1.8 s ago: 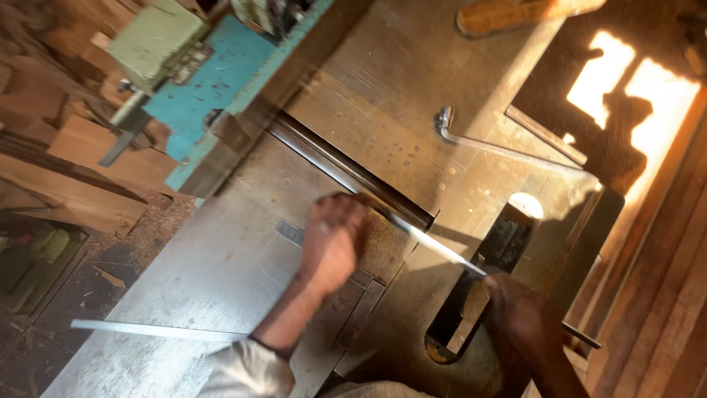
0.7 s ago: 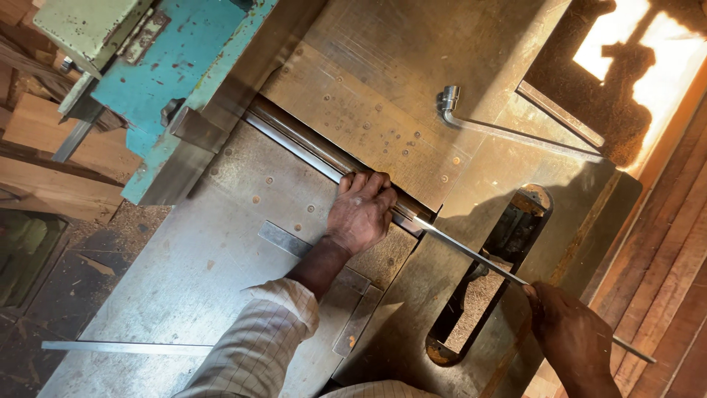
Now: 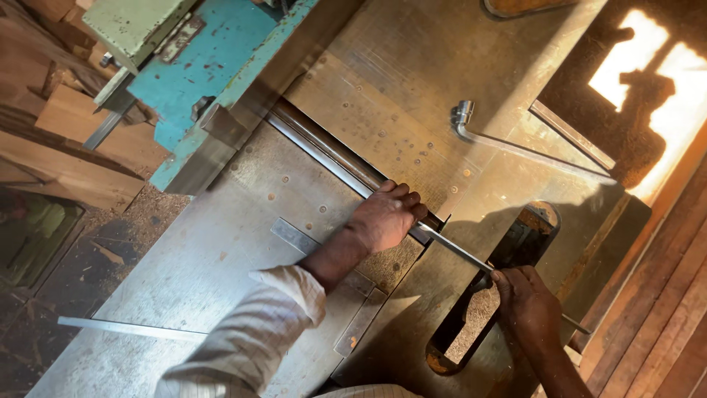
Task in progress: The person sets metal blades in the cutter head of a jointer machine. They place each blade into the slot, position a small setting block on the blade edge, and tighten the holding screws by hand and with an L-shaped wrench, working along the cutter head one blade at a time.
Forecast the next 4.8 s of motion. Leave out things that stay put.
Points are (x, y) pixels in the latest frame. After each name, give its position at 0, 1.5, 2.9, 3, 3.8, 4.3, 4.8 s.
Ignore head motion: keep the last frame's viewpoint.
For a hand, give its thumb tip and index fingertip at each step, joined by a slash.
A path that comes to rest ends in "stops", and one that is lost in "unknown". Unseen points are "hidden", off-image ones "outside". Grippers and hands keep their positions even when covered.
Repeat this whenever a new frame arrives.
long steel jointer blade: (455, 248) (357, 178) (367, 172) (366, 171) (362, 167) stops
left hand: (404, 224)/(419, 211) (285, 125)/(284, 114) (294, 121)/(288, 112) (292, 122)/(288, 112) (274, 144)/(284, 106) (270, 140)/(288, 107) (271, 132)/(288, 99)
right hand: (494, 275)/(497, 275) (435, 238)/(435, 233) (438, 231)/(438, 227) (437, 231)/(436, 228) (441, 230)/(443, 223) (446, 231)/(446, 227) (447, 230)/(446, 223)

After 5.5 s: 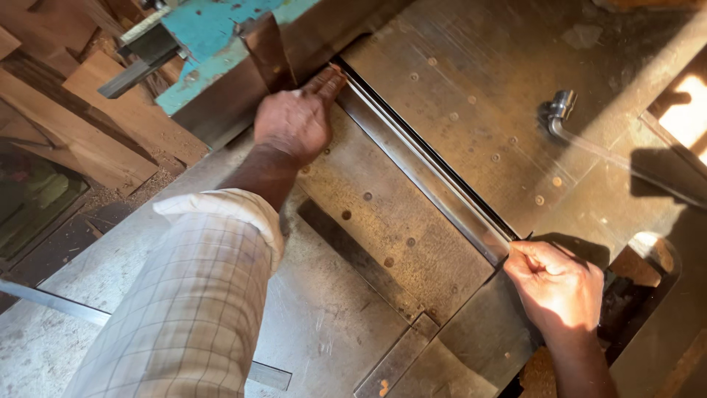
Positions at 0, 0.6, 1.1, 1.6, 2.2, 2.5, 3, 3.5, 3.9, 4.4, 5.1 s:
left hand: (314, 106)/(332, 83) (317, 102)/(336, 64) (312, 89)/(336, 56) (312, 100)/(339, 66) (312, 106)/(339, 69) (316, 107)/(343, 69) (306, 110)/(334, 77) (307, 109)/(339, 71) (306, 112)/(340, 71) (303, 115)/(339, 69) (305, 103)/(330, 73)

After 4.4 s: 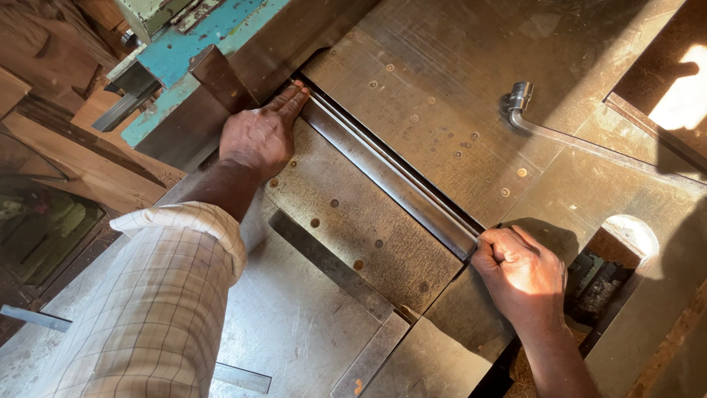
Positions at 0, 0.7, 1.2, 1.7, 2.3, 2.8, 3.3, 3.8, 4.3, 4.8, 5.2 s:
left hand: (278, 129)/(307, 83) (278, 118)/(301, 87) (289, 119)/(311, 81) (289, 118)/(291, 101) (295, 111)/(293, 118) (299, 122)/(296, 134) (298, 115)/(295, 118) (294, 129)/(292, 132) (285, 132)/(296, 117) (295, 116)/(298, 105) (316, 162)/(341, 137)
right hand: (482, 245)/(484, 243) (490, 244)/(490, 239) (523, 338)/(566, 297) (499, 327)/(536, 296) (511, 336)/(521, 296) (509, 337)/(520, 298) (511, 338)/(521, 303) (510, 336)/(525, 291) stops

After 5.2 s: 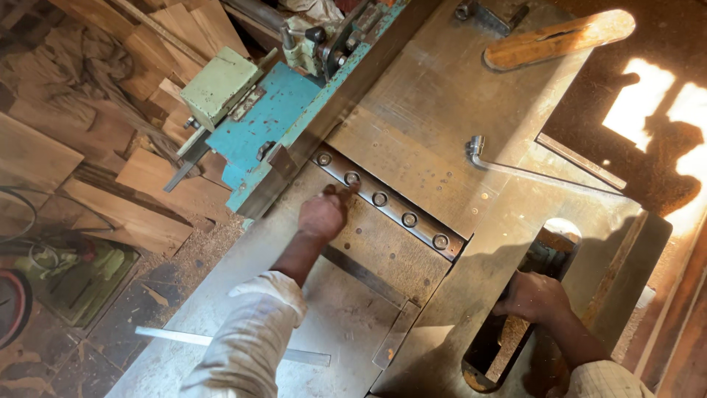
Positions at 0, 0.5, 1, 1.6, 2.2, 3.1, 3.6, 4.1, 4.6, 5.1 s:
left hand: (340, 202)/(356, 182) (342, 200)/(351, 183) (346, 183)/(342, 183) (369, 218)/(382, 191) (368, 224)/(384, 198) (401, 224)/(398, 218) (382, 243)/(374, 241) (397, 241)/(386, 243) (412, 218)/(408, 215) (419, 244)/(435, 239)

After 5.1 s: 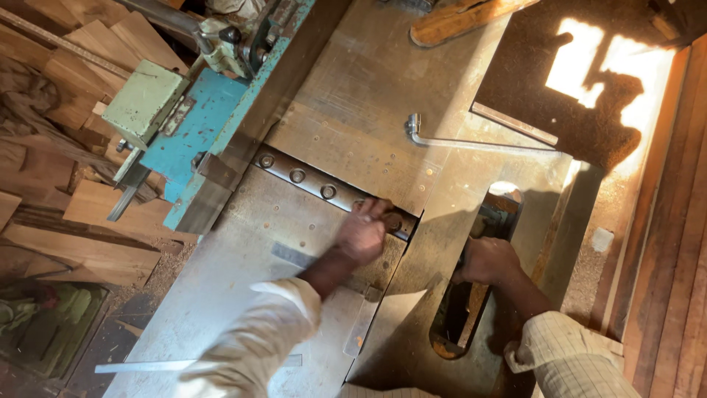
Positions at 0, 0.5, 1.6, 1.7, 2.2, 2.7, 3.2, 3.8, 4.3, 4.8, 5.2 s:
left hand: (377, 229)/(391, 222) (378, 236)/(401, 217) (399, 227)/(400, 220) (407, 220)/(410, 216) (389, 237)/(392, 222) (383, 229)/(385, 227) (387, 219)/(405, 223) (388, 228)/(399, 223) (393, 230)/(393, 227) (396, 238)/(388, 238) (392, 224)/(390, 229)

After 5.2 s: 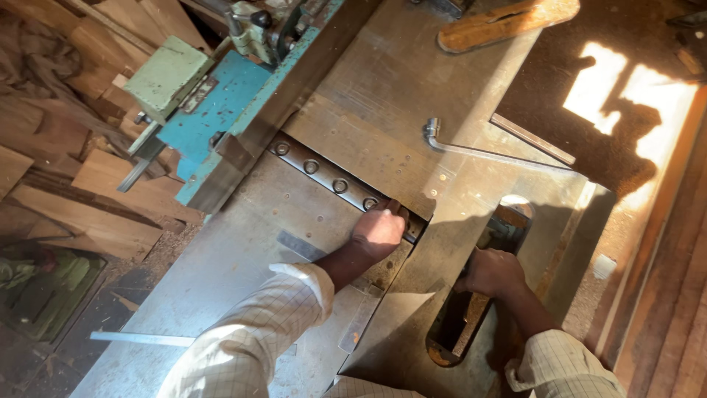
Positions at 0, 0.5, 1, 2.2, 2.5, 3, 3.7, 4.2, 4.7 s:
cylindrical cutter head with screws: (345, 188) (345, 187) (347, 185) (349, 174) (344, 173) stops
metal try square: (358, 283) (358, 283) (358, 283) (350, 269) (351, 290) (364, 301) (357, 280) stops
left hand: (399, 226)/(396, 231) (401, 223)/(397, 220) (407, 223)/(405, 215) (362, 320)/(344, 303) (336, 340)/(326, 324) (342, 315)/(326, 303) (342, 291)/(329, 283) stops
right hand: (457, 290)/(465, 262) (457, 287)/(465, 257) (458, 288)/(465, 259) (458, 276)/(477, 244) (455, 277)/(474, 237) (454, 275)/(470, 243) (458, 274)/(474, 262) (458, 279)/(475, 263) (456, 276)/(471, 254)

